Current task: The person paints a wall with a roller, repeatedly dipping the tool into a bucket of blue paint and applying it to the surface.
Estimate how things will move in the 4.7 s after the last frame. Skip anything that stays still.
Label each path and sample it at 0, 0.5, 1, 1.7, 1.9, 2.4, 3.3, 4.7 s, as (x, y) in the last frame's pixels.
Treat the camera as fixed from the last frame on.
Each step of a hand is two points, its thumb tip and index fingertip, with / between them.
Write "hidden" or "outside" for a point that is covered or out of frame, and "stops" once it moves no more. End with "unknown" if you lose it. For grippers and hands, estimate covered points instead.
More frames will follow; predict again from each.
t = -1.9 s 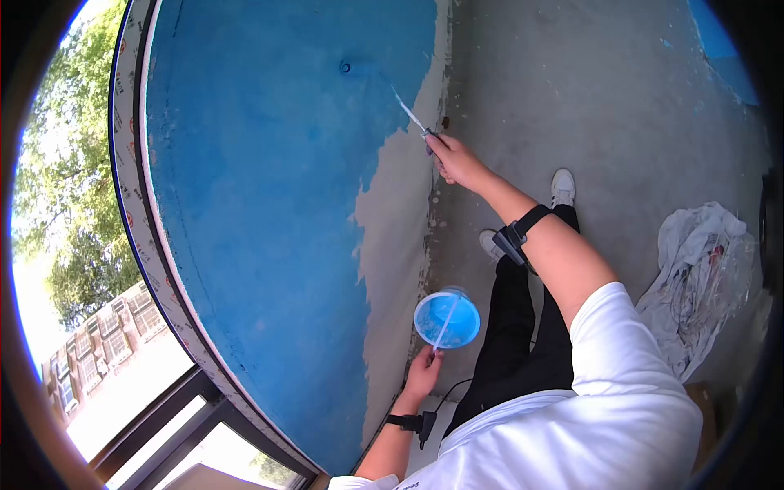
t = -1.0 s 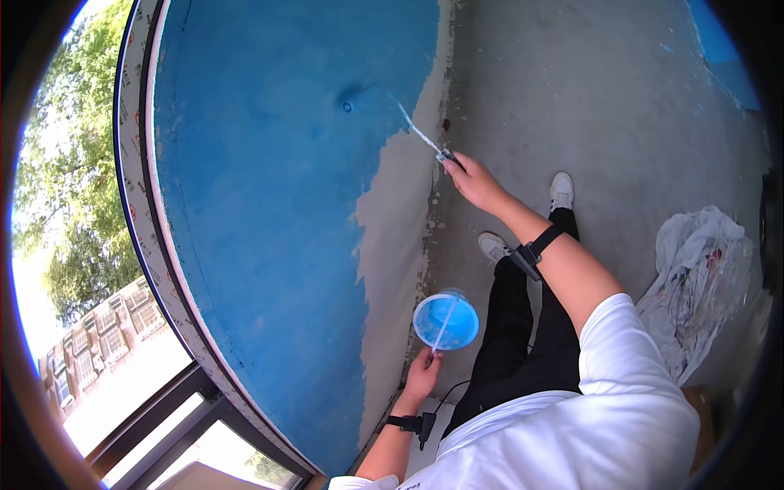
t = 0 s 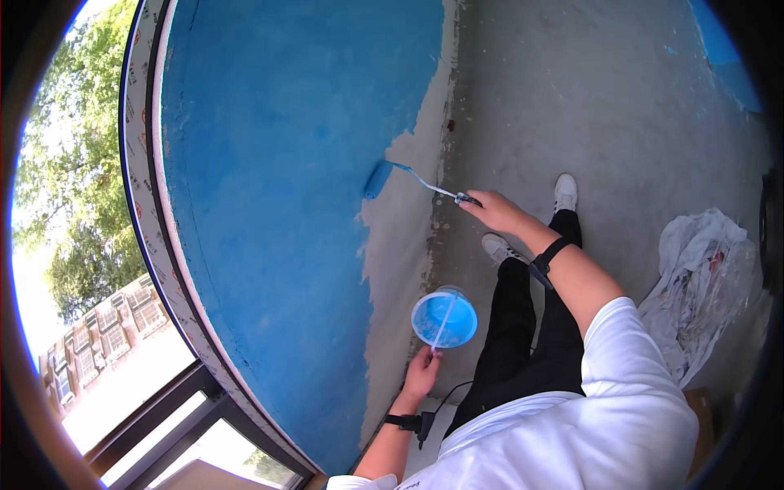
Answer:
small paint roller: (421, 181) (395, 129) (418, 212) (396, 167) (413, 201) (483, 167) (531, 192) (442, 140)
small bucket of blue paint: (443, 318) (447, 322) (444, 321) (443, 327) (443, 327) (435, 318) (450, 334) (487, 251)
left hand: (439, 353)/(437, 353) (442, 354)/(441, 353) (439, 353)/(438, 351) (438, 358)/(437, 356) (437, 358)/(437, 356) (435, 343)/(432, 345) (453, 347)/(450, 347) (484, 247)/(482, 249)
right hand: (461, 205)/(473, 209) (426, 174)/(430, 179) (455, 237)/(465, 236) (437, 207)/(446, 205) (450, 231)/(459, 228) (531, 194)/(540, 189) (584, 208)/(600, 197) (463, 168)/(465, 175)

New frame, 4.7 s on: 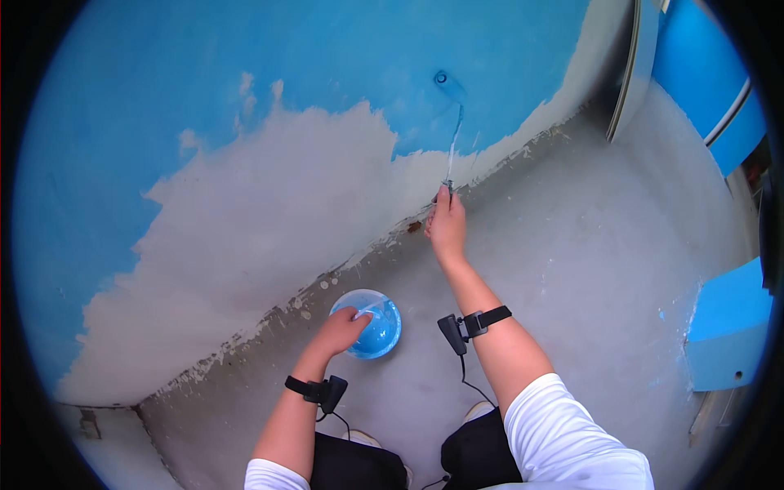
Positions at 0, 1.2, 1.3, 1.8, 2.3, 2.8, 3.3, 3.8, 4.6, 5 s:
small paint roller: (453, 141) (440, 162) (442, 170) (450, 164) (442, 182) (452, 171) (450, 178) (441, 197) (445, 202) (451, 176)
right hand: (443, 189)/(433, 203) (444, 210)/(447, 216) (446, 219)/(450, 223) (455, 219)/(458, 222) (446, 226)/(449, 231) (457, 221)/(458, 228) (454, 219)/(454, 231) (454, 235)/(456, 245) (454, 240)/(461, 244) (451, 223)/(456, 228)

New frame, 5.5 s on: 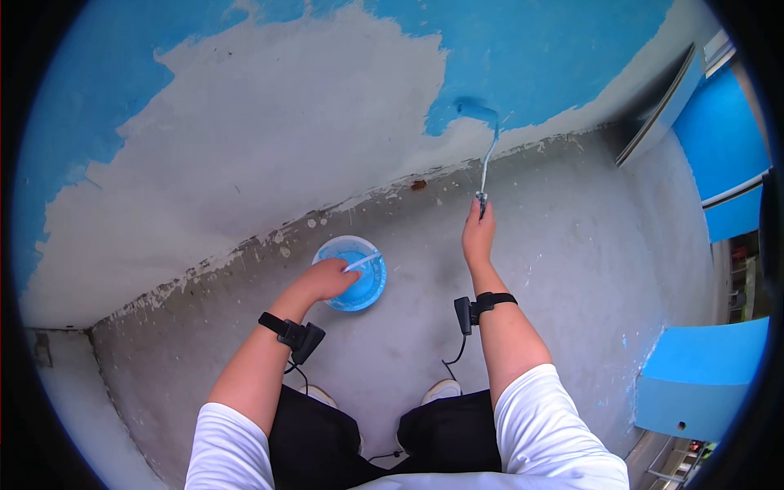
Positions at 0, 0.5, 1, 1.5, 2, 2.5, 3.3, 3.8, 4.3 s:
small paint roller: (488, 157) (480, 156) (475, 158) (480, 151) (474, 160) (475, 158) (525, 152) (511, 143) (483, 168)
right hand: (473, 200)/(473, 207) (472, 203)/(473, 209) (467, 206)/(468, 212) (469, 198)/(471, 205) (467, 207)/(470, 212) (466, 206)/(471, 214) (509, 178)/(502, 179) (496, 175)/(485, 179) (481, 207)/(481, 205)

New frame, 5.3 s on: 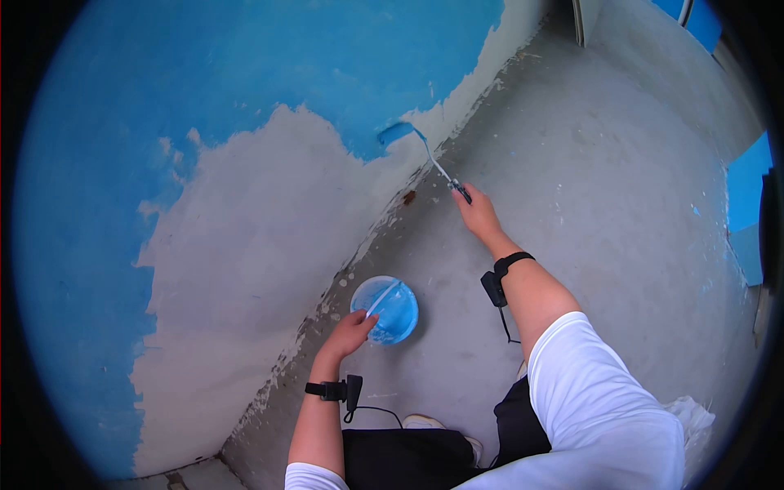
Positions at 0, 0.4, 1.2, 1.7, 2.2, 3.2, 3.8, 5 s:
small paint roller: (430, 156) (426, 158) (424, 166) (419, 154) (420, 147) (492, 123) (412, 288) (391, 303)
small bucket of blue paint: (385, 310) (383, 309) (382, 309) (382, 308) (380, 310) (374, 314) (369, 325) (371, 322)
right hand: (454, 192)/(458, 190) (445, 196)/(452, 193) (448, 201)/(456, 195) (437, 192)/(443, 192) (443, 186)/(451, 192) (545, 152)/(552, 143) (451, 277)/(459, 266) (419, 293)/(422, 291)

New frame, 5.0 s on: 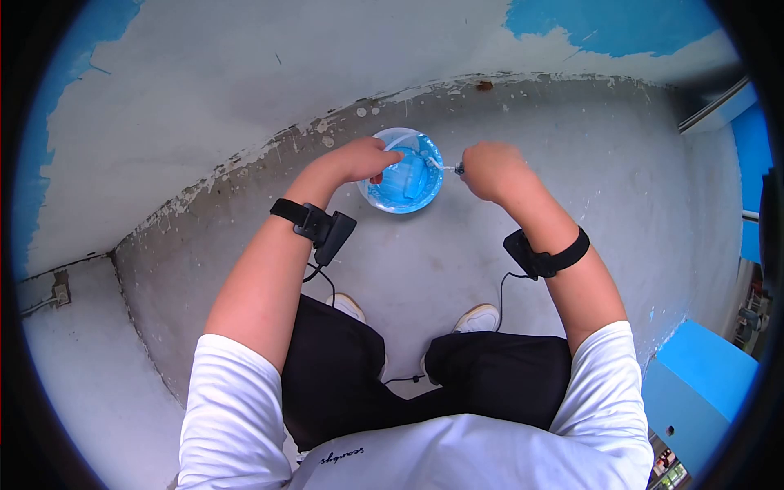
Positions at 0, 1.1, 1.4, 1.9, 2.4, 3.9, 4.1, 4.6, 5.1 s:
small paint roller: (435, 165) (430, 153) (424, 160) (422, 156) (425, 151) (420, 157) stops
left hand: (403, 155)/(384, 170) (405, 154)/(385, 169) (406, 155)/(386, 170) (406, 154)/(385, 169) (406, 154)/(386, 169) (386, 155)/(392, 156) (385, 156)/(393, 153) (384, 158)/(395, 146) (390, 159)/(399, 147)
right hand: (477, 176)/(476, 176) (475, 166)/(486, 162) (468, 169)/(478, 164) stops

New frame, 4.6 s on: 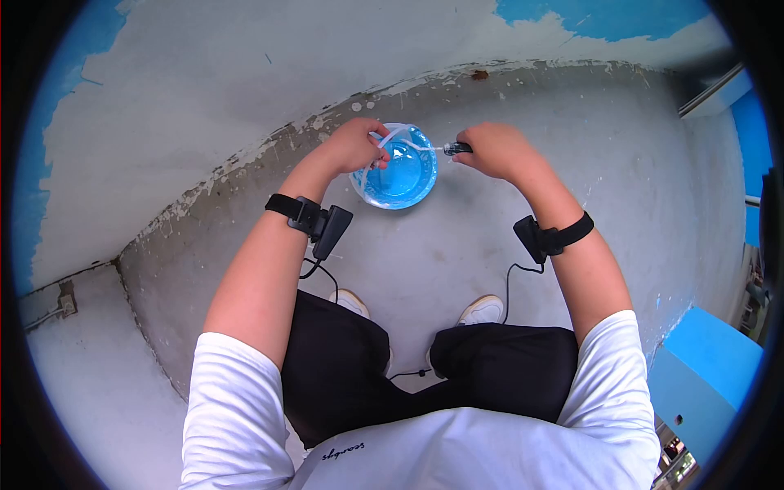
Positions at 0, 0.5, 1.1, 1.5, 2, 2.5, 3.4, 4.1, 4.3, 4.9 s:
small paint roller: (418, 148) (417, 153) (482, 141) (569, 88) (596, 64) (591, 52) (585, 59) stops
small bucket of blue paint: (393, 165) (393, 166) (394, 165) (400, 164) (402, 163) (412, 164) stops
left hand: (378, 153)/(389, 140) (383, 154)/(392, 141) (383, 152)/(390, 149) (387, 155)/(392, 151) (386, 160)/(391, 153) (391, 161)/(400, 153) stops
right hand: (461, 159)/(470, 151) (462, 160)/(469, 152) (529, 166)/(535, 167) (578, 132)/(566, 135) (590, 85)/(579, 78) (585, 74)/(573, 68) (580, 81)/(569, 80) stops

